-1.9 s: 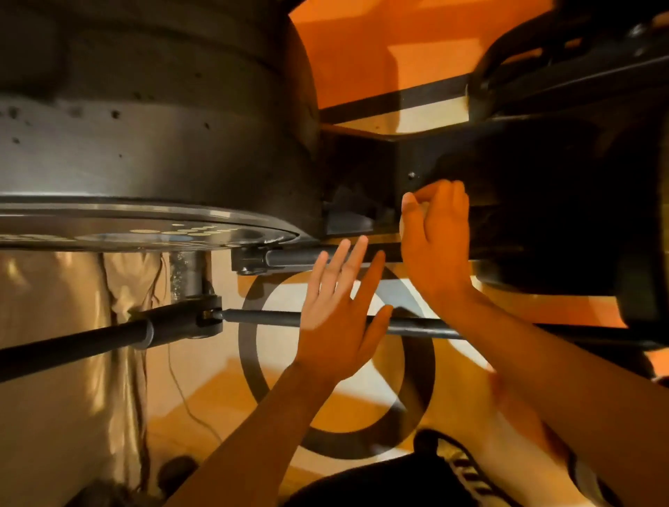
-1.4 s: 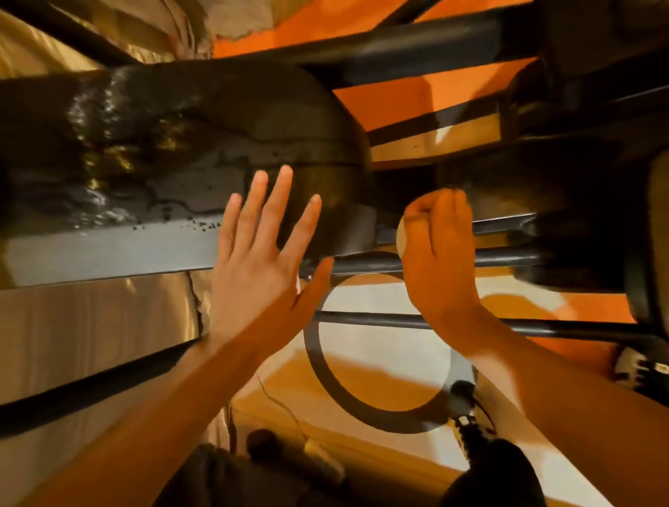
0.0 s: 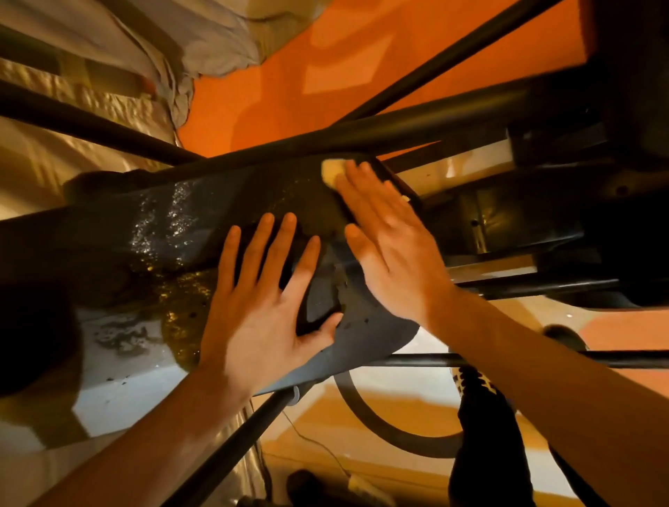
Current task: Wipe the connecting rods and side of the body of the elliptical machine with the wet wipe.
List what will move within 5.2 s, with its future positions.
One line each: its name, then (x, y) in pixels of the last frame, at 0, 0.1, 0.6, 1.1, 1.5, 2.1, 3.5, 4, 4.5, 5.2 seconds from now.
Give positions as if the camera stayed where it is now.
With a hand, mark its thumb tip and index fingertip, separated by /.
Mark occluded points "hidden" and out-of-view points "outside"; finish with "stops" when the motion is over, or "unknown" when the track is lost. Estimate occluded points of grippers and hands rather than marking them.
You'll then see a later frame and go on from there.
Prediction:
white wet wipe: (334, 175) (382, 153) (362, 156) (355, 173) (427, 188) (345, 217) (349, 279) (445, 287) (450, 287) (359, 250)
right hand: (349, 219)/(344, 178) (385, 165)/(381, 161) (360, 196)/(363, 160) (356, 224)/(357, 174) (419, 212)/(429, 186) (351, 280)/(351, 218) (344, 348)/(349, 279) (412, 329)/(431, 286) (419, 318)/(439, 279) (358, 310)/(362, 257)

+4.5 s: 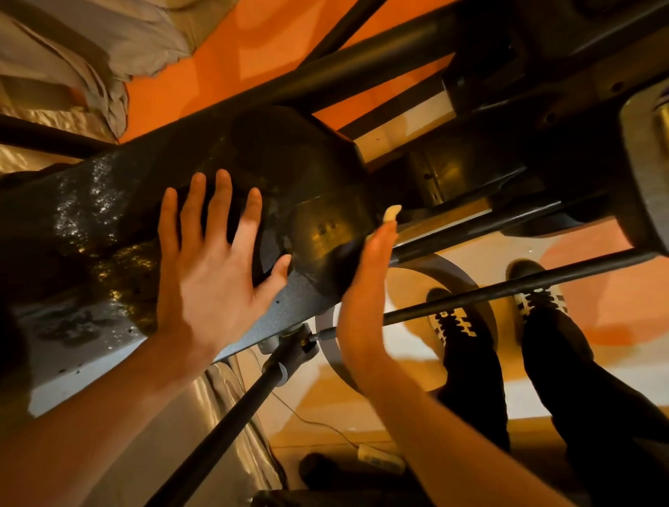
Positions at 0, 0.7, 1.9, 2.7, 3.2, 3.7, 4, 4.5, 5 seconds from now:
white wet wipe: (390, 216) (297, 197) (255, 137) (257, 109) (75, 190) (83, 185) (44, 199) (125, 206) (123, 207)
left hand: (281, 248)/(242, 190) (281, 249)/(242, 193) (282, 245)/(244, 190) (128, 280)/(67, 262) (132, 281)/(79, 268) (135, 282)/(80, 268) (134, 282)/(83, 267) (138, 283)/(81, 269) (144, 288)/(80, 268)
right hand: (360, 246)/(384, 217) (305, 254)/(303, 205) (294, 194)/(266, 147) (276, 164)/(266, 115) (118, 242)/(97, 194) (125, 235)/(103, 182) (75, 232)/(43, 179) (182, 225)/(128, 209) (169, 225)/(115, 198)

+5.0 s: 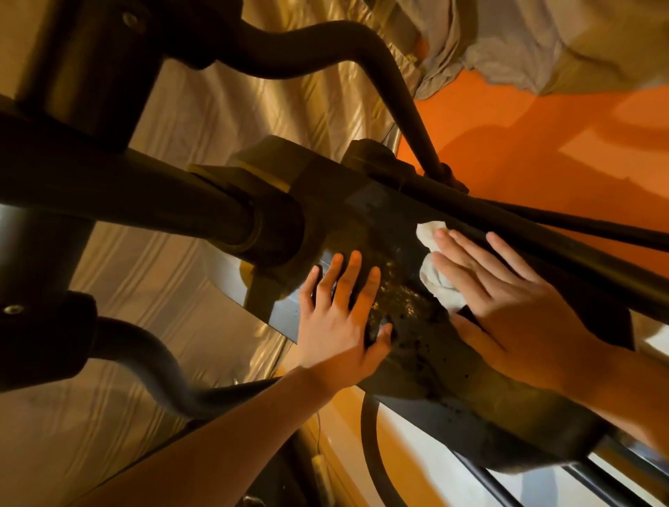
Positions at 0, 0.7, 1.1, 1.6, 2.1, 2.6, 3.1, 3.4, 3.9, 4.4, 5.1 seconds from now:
white wet wipe: (436, 263) (380, 229) (289, 168) (294, 175) (298, 181) (371, 220) (499, 254) (480, 256) (619, 338) (518, 359) (609, 441)
left hand: (388, 312)/(371, 262) (391, 313)/(373, 264) (392, 315)/(368, 268) (392, 318)/(367, 275) (389, 314)/(367, 273) (390, 312)/(367, 271) (388, 311)/(362, 270) (384, 309)/(355, 270) (385, 309)/(359, 268) (388, 312)/(379, 265) (388, 315)/(383, 266)
right hand: (450, 306)/(437, 252) (387, 265)/(382, 219) (288, 189)/(294, 163) unknown

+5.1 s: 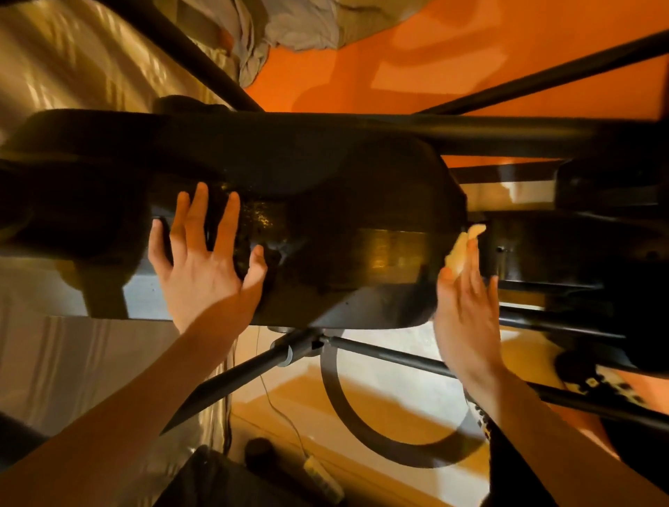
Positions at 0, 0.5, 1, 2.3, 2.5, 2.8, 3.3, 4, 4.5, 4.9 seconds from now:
white wet wipe: (462, 248) (362, 290) (323, 308) (284, 222) (291, 201) (286, 207) (276, 206) (228, 231) (244, 241) (232, 268)
left hand: (250, 239)/(222, 194) (249, 240)/(221, 191) (251, 239)/(224, 192) (316, 257)/(270, 203) (315, 242)/(269, 185) (315, 254)/(284, 194) (323, 264)/(287, 207) (291, 275)/(235, 220) (304, 291)/(247, 226) (299, 328)/(237, 261)
right hand: (452, 268)/(461, 243) (340, 334)/(369, 284) (303, 356)/(328, 304) (332, 221)/(337, 169) stops

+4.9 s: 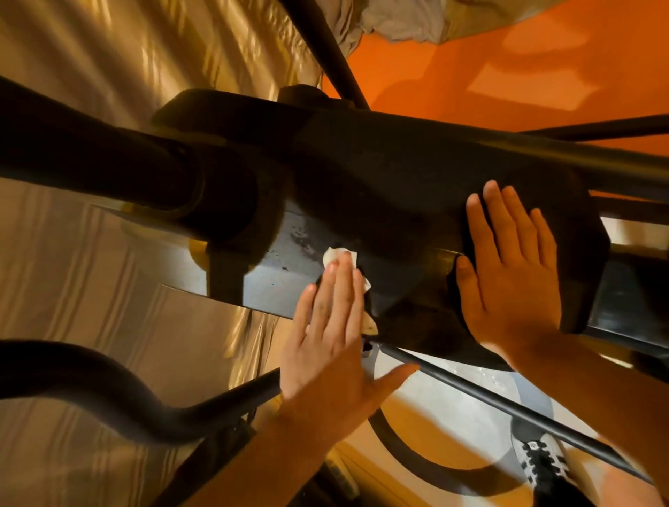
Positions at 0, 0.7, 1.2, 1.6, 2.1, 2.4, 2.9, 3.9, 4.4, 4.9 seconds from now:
white wet wipe: (350, 277) (282, 175) (356, 188) (328, 172) (314, 190) (309, 250) (271, 229) (376, 269) (279, 273) (171, 249)
left hand: (415, 354)/(355, 269) (358, 215)/(283, 155) (440, 268)/(366, 179) (423, 227)/(331, 154) (389, 244)/(316, 174) (385, 316)/(313, 238) (357, 292)/(281, 222) (479, 332)/(387, 268) (346, 276)/(279, 271) (206, 256)/(162, 250)

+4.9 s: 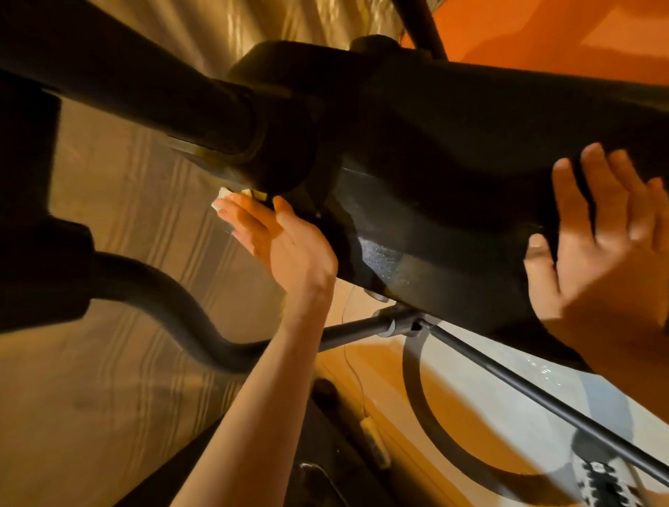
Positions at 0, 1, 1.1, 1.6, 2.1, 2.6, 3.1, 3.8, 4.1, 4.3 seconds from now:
white wet wipe: (235, 198) (221, 181) (222, 181) (420, 187) (480, 221) (353, 60) (324, 210) (480, 142) (470, 182) (463, 156)
left hand: (264, 207)/(228, 199) (208, 175)/(189, 170) (211, 176)/(190, 167) (473, 258)/(430, 187) (505, 307)/(483, 224) (409, 91)/(351, 57) (367, 251)/(323, 186) (554, 239)/(491, 147) (461, 208)/(428, 134) (441, 213)/(416, 141)
right hand: (535, 233)/(574, 161) (538, 231)/(568, 162) (534, 230)/(569, 162) (536, 235)/(575, 162) (541, 233)/(577, 160) (545, 228)/(578, 160) (546, 228)/(577, 161) (552, 227)/(578, 161) (535, 214)/(568, 155) (437, 210)/(460, 148)

